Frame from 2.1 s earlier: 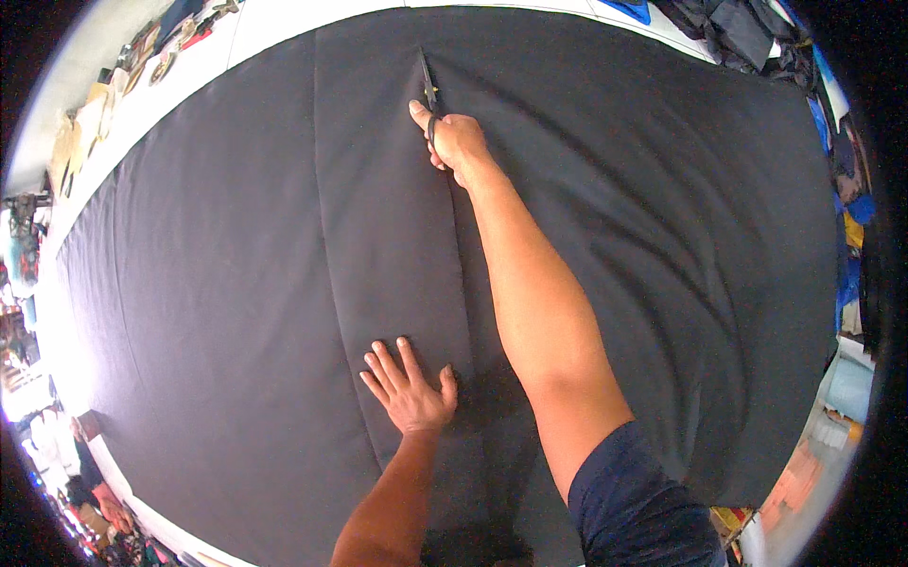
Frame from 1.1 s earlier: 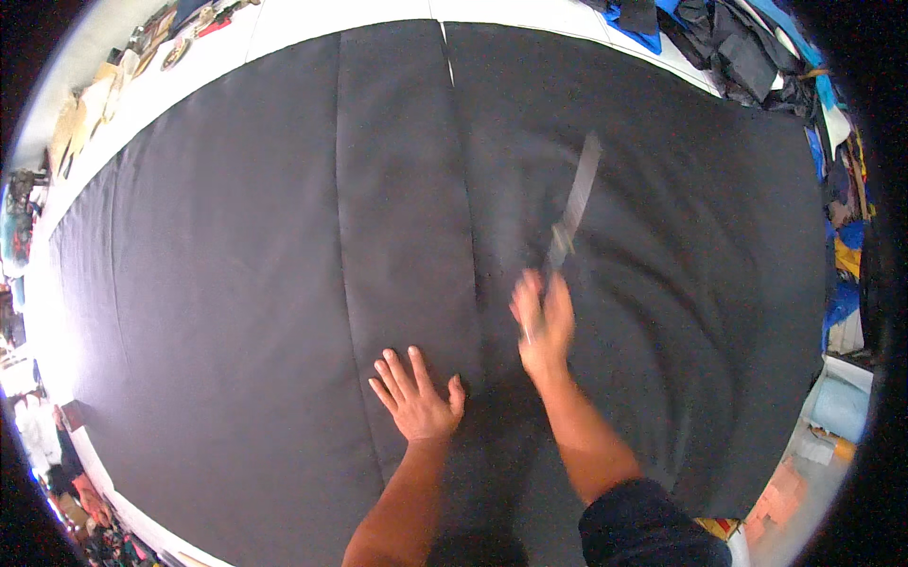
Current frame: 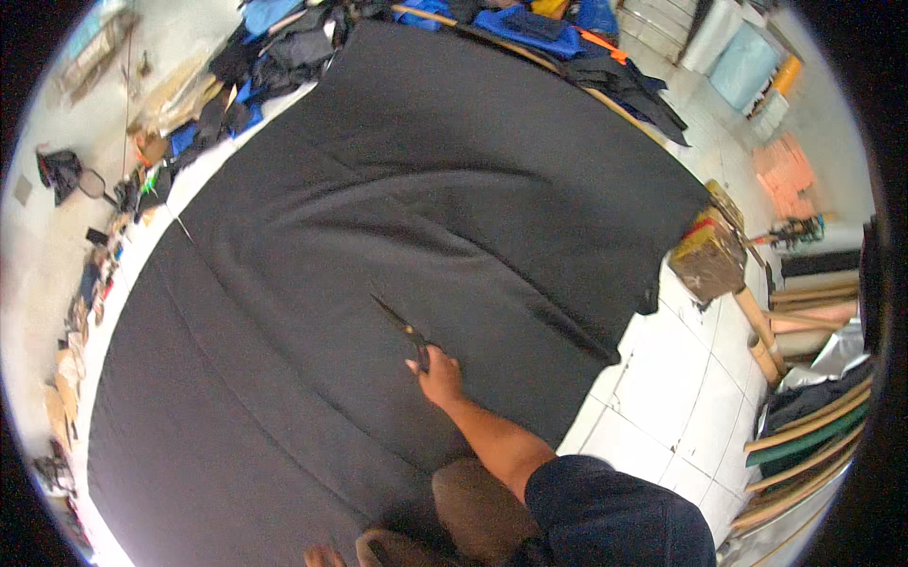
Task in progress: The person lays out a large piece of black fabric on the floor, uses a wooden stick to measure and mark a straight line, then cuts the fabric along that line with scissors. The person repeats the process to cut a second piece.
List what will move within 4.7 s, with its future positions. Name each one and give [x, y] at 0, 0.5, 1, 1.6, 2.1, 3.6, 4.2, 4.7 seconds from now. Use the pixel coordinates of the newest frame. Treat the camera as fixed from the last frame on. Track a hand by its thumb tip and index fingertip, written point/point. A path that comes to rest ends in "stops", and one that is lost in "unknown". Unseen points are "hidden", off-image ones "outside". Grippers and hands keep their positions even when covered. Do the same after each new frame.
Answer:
black-handled scissors: [410, 333] [617, 472] [616, 479] stops
large black fabric sheet: [433, 220] [433, 220] [433, 220] [465, 153] [557, 56] hidden hidden hidden
left hand: [333, 548]/[316, 543] outside outside outside [491, 233]/[472, 242] unknown
right hand: [416, 364]/[434, 351] [587, 481]/[597, 477] [494, 487]/[496, 466] [664, 336]/[645, 323] [728, 553]/[707, 441] unknown

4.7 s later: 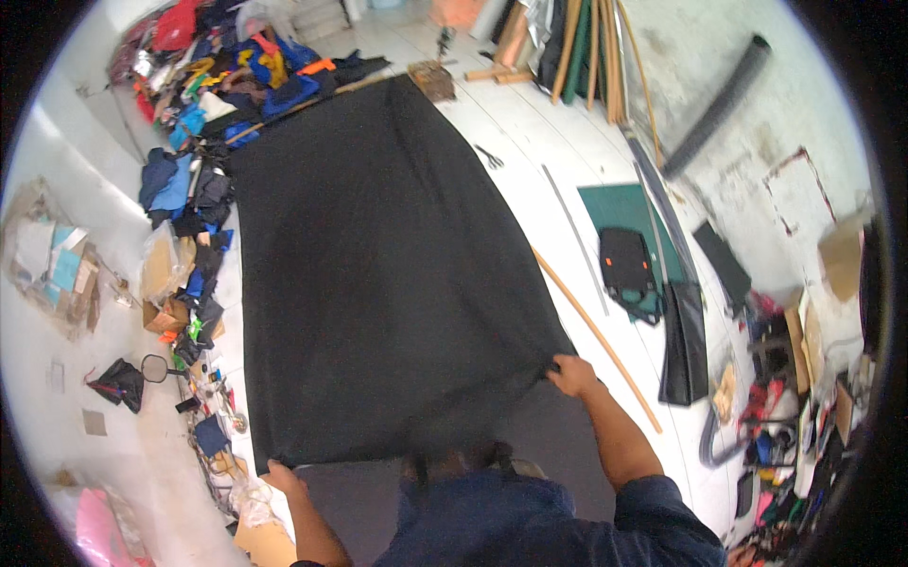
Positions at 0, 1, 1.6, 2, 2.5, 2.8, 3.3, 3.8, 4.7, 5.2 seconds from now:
large black fabric sheet: [383, 283] [409, 363] [401, 406] [434, 420] [454, 461] [448, 475] [445, 413] [445, 413] [487, 502] [473, 502]
left hand: [269, 460]/[260, 461] [257, 509]/[246, 501] [335, 554]/[336, 549] outside outside outside outside outside outside [415, 562]/outside
right hand: [544, 375]/[554, 368] [553, 491]/[566, 487] [581, 494]/[583, 481] [576, 518]/[577, 505] [581, 555]/[585, 545] outside outside outside [570, 514]/[568, 506] [571, 519]/[565, 511]

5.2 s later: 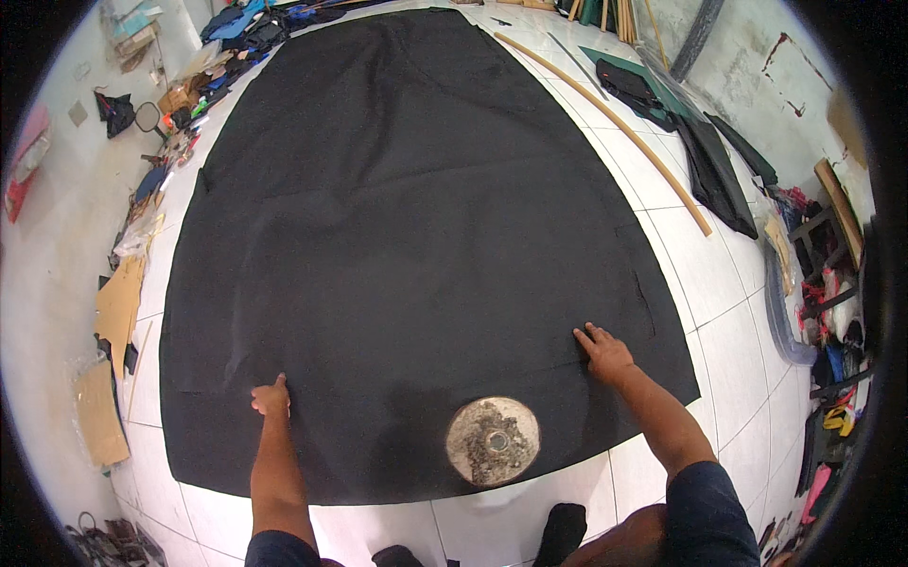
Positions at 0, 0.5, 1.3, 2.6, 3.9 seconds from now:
large black fabric sheet: [404, 198] [412, 168] [410, 228] [450, 233] [354, 279]
red concrete-filled can: [492, 441] [492, 441] [492, 441] [492, 441] [506, 547]
left hand: [277, 377]/[254, 391] [206, 305]/[214, 303] [322, 447]/[298, 436] [269, 446]/[265, 447] [214, 442]/[217, 437]
right hand: [589, 361]/[579, 330] [614, 100]/[616, 94] [662, 371]/[656, 359] [676, 394]/[673, 382] [528, 556]/[533, 533]

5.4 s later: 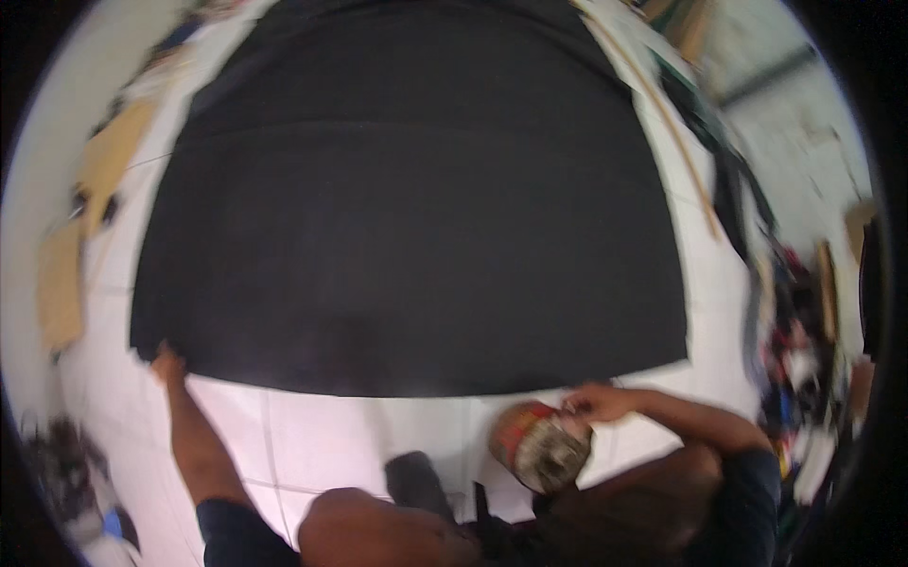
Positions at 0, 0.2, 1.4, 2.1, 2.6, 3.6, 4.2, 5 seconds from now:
large black fabric sheet: [404, 163] [427, 157] [619, 131] [539, 175] [542, 184] [476, 223] [499, 182] [384, 198]
left hand: [165, 353]/[147, 342] [195, 345]/[195, 348] [189, 251]/[183, 234] [239, 344]/[228, 343] [235, 346]/[223, 340] [229, 346]/[232, 344] [195, 62]/[159, 71] [212, 331]/[196, 333]
right hand: [562, 427]/[560, 422] [587, 368]/[595, 377] [756, 232]/[750, 235] [670, 338]/[673, 345] [669, 348]/[671, 354] [595, 354]/[602, 332] [589, 343]/[588, 334] [583, 357]/[595, 335]

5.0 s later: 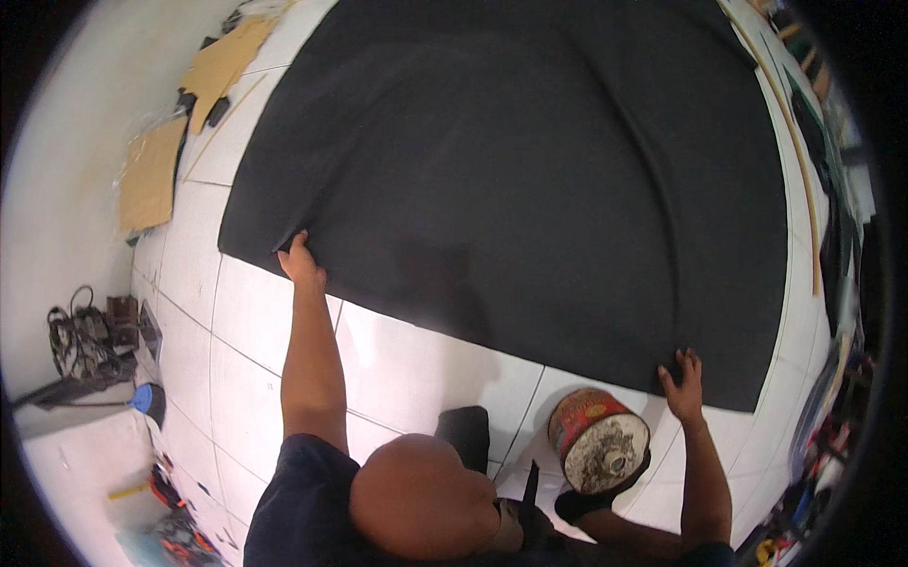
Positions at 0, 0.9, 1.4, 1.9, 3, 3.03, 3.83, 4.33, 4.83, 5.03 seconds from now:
large black fabric sheet: [518, 142] [467, 140] [423, 159] [544, 180] [617, 202] [618, 204] [636, 129] [654, 166] [606, 158] [630, 167]
left hand: [303, 232]/[285, 232] [243, 235]/[238, 235] [197, 194]/[185, 196] [251, 237]/[263, 236] [300, 241]/[301, 238] [306, 240]/[306, 238] [241, 150]/[243, 149] [300, 180]/[301, 181] [289, 242]/[284, 225] [294, 232]/[292, 233]
right hand: [663, 371]/[681, 353] [676, 369]/[690, 354] [679, 373]/[694, 355] [695, 365]/[713, 364] [694, 390]/[692, 404] [696, 394]/[692, 405] [810, 266]/[805, 271] [786, 322]/[782, 329] [733, 365]/[727, 371] [744, 362]/[736, 372]

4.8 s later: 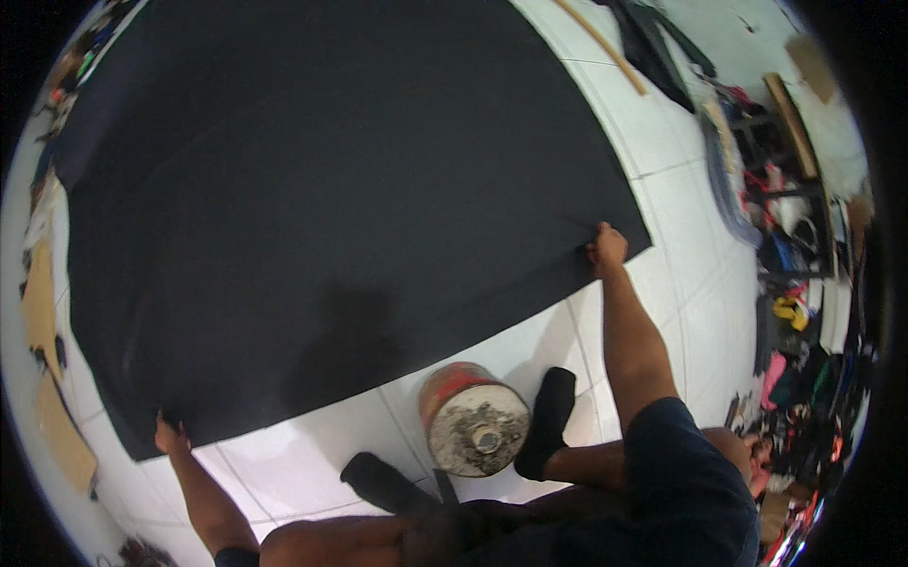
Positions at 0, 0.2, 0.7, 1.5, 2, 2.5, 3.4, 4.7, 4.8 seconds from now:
large black fabric sheet: [312, 163] [340, 150] [351, 142] [342, 210] [321, 175] [342, 188] [375, 146] [371, 160] [371, 161]
left hand: [173, 418]/[160, 408] [168, 409]/[170, 409] [168, 408]/[174, 411] [169, 417]/[168, 419] [64, 342]/[63, 339] [165, 398]/[169, 401] [187, 436]/[171, 415] [178, 435]/[171, 427] [182, 425]/[179, 418]
right hand: [595, 221]/[594, 231] [604, 210]/[606, 223] [624, 199]/[629, 205] [625, 228]/[629, 245] [660, 120]/[653, 117] [610, 231]/[609, 239] [626, 242]/[626, 255] [615, 228]/[631, 218] [625, 229]/[640, 217]

